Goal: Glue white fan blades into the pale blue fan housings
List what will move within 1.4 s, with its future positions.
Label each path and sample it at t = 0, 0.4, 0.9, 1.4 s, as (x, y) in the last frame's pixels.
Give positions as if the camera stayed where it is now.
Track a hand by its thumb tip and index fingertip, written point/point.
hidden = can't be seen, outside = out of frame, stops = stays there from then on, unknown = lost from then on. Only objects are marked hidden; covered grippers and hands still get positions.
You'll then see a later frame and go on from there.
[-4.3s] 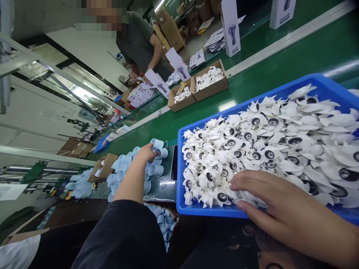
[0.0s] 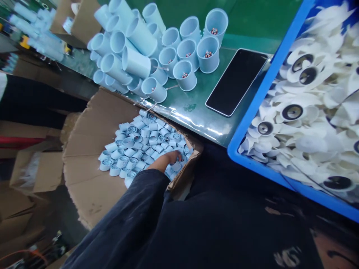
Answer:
bunch of pale blue fan housings: hidden (164, 154) (111, 114) outside

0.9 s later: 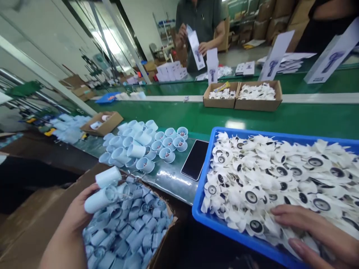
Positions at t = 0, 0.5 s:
bunch of pale blue fan housings: (108, 190) (146, 128)
left hand: (105, 197)/(99, 187) (135, 131)/(144, 127)

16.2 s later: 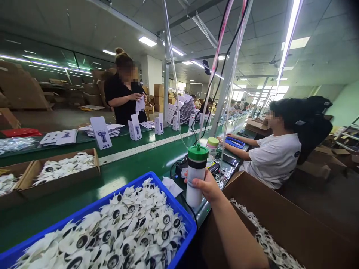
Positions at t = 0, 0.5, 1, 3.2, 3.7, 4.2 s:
white glue dispenser with green cap: (196, 176) (155, 188) (69, 267) (194, 168) stops
right hand: (193, 182)/(191, 171) (174, 173)/(140, 163) outside/(85, 247) unknown

